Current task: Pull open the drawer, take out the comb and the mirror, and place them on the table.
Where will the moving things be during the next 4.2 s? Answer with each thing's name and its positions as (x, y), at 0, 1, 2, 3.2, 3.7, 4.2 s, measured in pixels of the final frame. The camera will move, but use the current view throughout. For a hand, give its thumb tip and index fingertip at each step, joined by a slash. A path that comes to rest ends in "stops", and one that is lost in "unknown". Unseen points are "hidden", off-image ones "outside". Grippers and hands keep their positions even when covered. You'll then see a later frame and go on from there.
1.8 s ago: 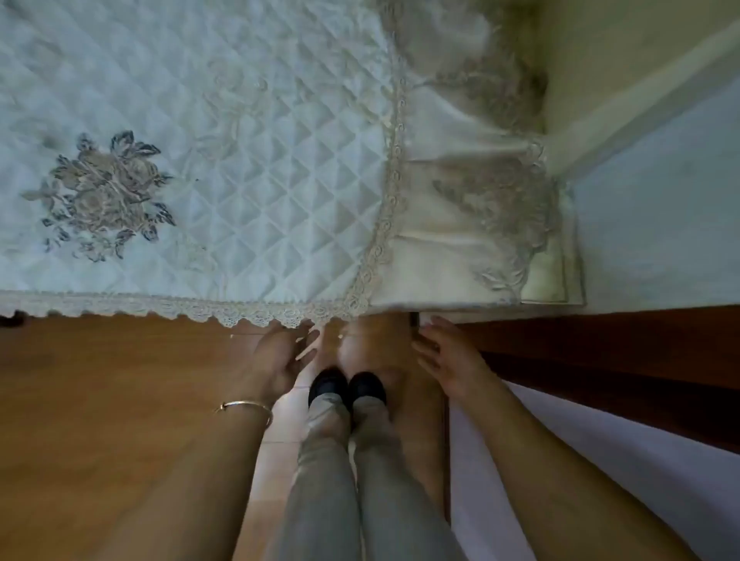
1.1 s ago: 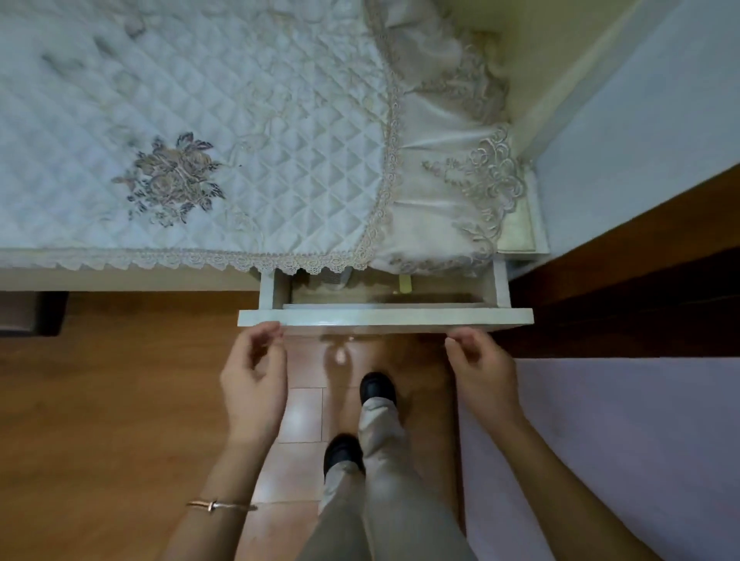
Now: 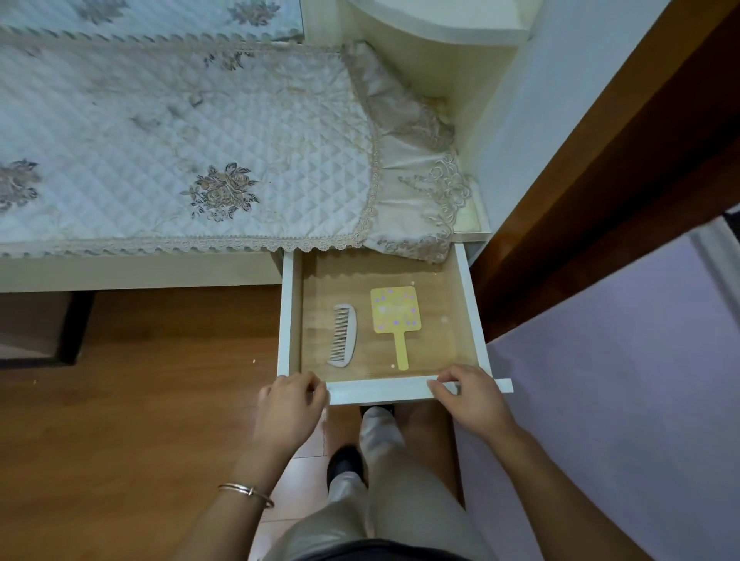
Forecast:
small white drawer with wooden bottom: (384, 326) (369, 300) (369, 300) (384, 325) (378, 285) hidden
white comb: (343, 335) (345, 321) (256, 161) (258, 172) stops
yellow hand mirror: (395, 317) (398, 351) (331, 181) (315, 161) stops
left hand: (320, 377)/(323, 390) (357, 337)/(329, 325) (252, 151)/(244, 149) (345, 405)/(342, 395) (338, 338)/(330, 286) (324, 263)/(325, 226)
right hand: (431, 378)/(437, 382) (395, 344)/(405, 341) (320, 168)/(322, 169) (435, 408)/(434, 394) (422, 341)/(431, 283) (416, 262)/(424, 225)

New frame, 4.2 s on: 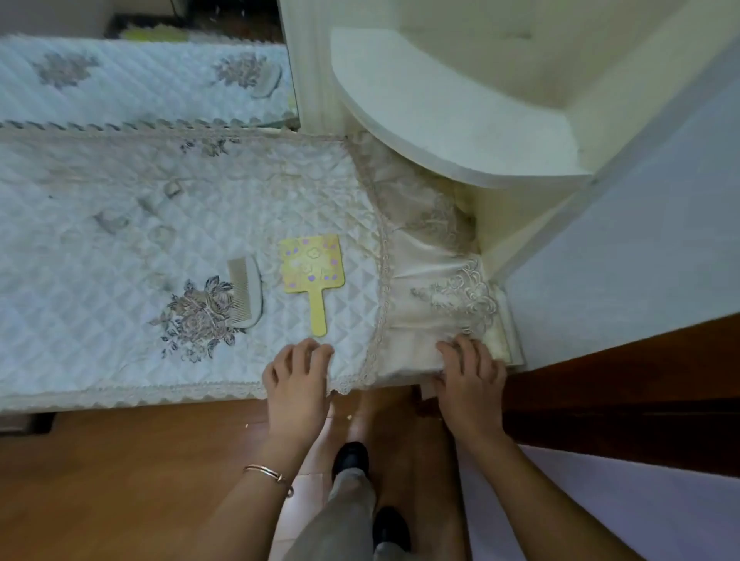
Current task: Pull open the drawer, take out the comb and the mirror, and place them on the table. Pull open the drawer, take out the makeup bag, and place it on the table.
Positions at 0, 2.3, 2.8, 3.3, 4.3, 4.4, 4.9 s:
wide white drawer: hidden (66, 412) hidden hidden (28, 439) (26, 445) outside
right hand: (434, 392)/(444, 351) (202, 535)/(213, 525) (153, 491)/(157, 486) (170, 414)/(171, 408) (106, 429)/(132, 426) (103, 440)/(127, 440) outside

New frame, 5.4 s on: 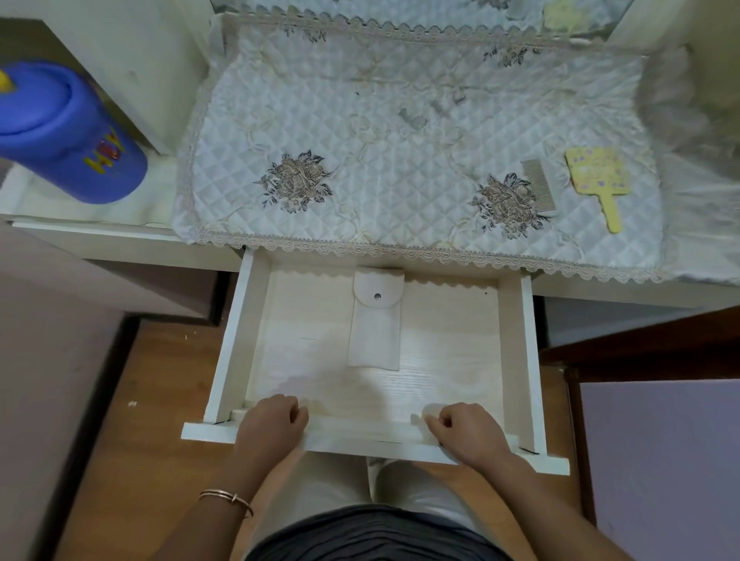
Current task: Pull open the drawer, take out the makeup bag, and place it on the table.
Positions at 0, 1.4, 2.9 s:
wide white drawer: (377, 359) (360, 336) (370, 357)
white makeup pouch with snap: (377, 319) (343, 185) (392, 164)
left hand: (304, 403)/(292, 425) (259, 334)/(230, 299) (279, 424)/(283, 402)
right hand: (426, 414)/(453, 441) (358, 217)/(370, 209) (406, 449)/(413, 438)

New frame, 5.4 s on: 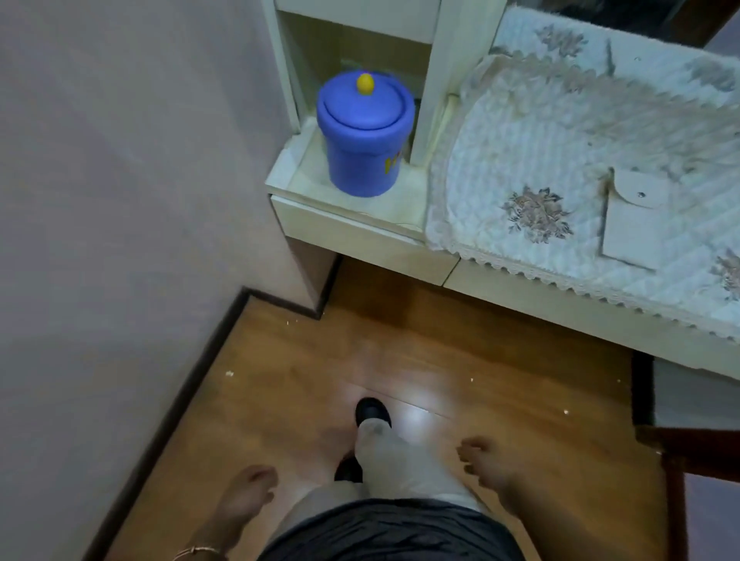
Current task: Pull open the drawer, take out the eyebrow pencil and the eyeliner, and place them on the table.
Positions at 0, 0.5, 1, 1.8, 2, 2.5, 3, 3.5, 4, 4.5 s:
small white drawer with wooden bottom: (361, 242) (361, 242) (361, 242) (353, 246) (360, 250) (342, 230) (344, 244) (328, 278) (326, 279) (338, 277)
thin silver eyebrow pencil: hidden hidden hidden hidden hidden hidden hidden (226, 203) (226, 203) (289, 231)
black eyeliner pen: hidden hidden hidden hidden hidden hidden hidden (311, 216) (311, 216) (329, 215)
right hand: (458, 447)/(460, 446) (438, 374)/(441, 376) (364, 350)/(369, 357) (393, 269)/(394, 264) (392, 281)/(390, 276) (386, 276)/(388, 271) (374, 276)/(387, 277) (358, 344)/(356, 359) (356, 346)/(356, 361) (354, 298)/(362, 283)

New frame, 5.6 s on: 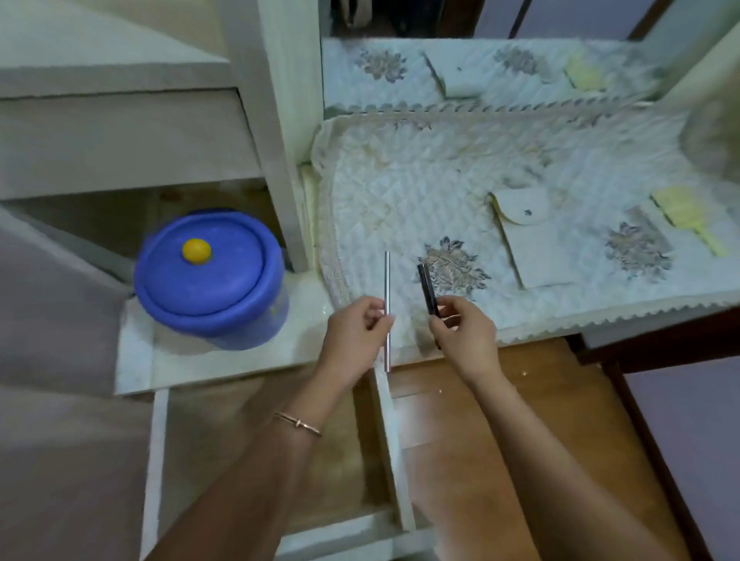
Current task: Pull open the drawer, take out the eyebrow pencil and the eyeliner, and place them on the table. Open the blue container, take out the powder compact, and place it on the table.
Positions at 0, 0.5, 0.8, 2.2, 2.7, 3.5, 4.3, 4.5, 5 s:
small white drawer with wooden bottom: (277, 463) (277, 463) (277, 463) (270, 426) (264, 379) (226, 393) stops
thin silver eyebrow pencil: (387, 310) (424, 260) (416, 259) stops
black eyeliner pen: (429, 295) (473, 241) (473, 247) (467, 251) stops
blue lid with yellow knob: (202, 268) (202, 268) (202, 268) (202, 268) (202, 268) (202, 268) (279, 241) (295, 247) (295, 255)
left hand: (390, 316)/(387, 306) (430, 262)/(419, 259) (407, 266)/(402, 258) (184, 500)/(190, 460) (193, 409)/(185, 363) (170, 331)/(131, 282) (228, 279)/(222, 237) (240, 292)/(239, 269) (231, 306)/(244, 259)
right hand: (432, 316)/(428, 303) (470, 253)/(471, 245) (465, 266)/(467, 249) (342, 467)/(349, 410) (334, 385)/(331, 341) (261, 279)/(267, 262) (287, 221)/(279, 216) (304, 228)/(296, 222) (303, 237)/(298, 232)

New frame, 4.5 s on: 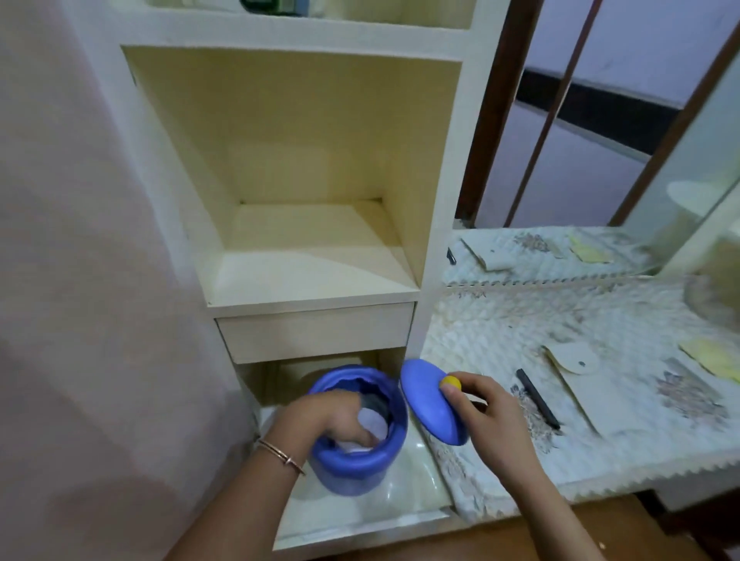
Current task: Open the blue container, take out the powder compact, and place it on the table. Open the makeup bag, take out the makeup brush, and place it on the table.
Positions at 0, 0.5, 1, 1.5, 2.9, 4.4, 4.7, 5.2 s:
blue lid with yellow knob: (435, 400) (433, 406) (377, 403) (350, 411) (422, 407) hidden hidden hidden
round white powder compact: (365, 428) (364, 430) (308, 399) (280, 414) (634, 464) (663, 379) (659, 376) (670, 373)
left hand: (379, 437)/(366, 415) (368, 450)/(369, 406) (308, 394)/(297, 367) (278, 406)/(261, 386) (615, 429)/(643, 452) (695, 408)/(646, 399) (700, 404)/(651, 395) (639, 384)/(600, 378)
right hand: (446, 386)/(441, 382) (443, 393)/(439, 388) (384, 390)/(381, 382) (350, 401)/(350, 384) (654, 462)/(633, 450) (653, 336)/(655, 349) (646, 335)/(636, 346) (656, 340)/(643, 331)

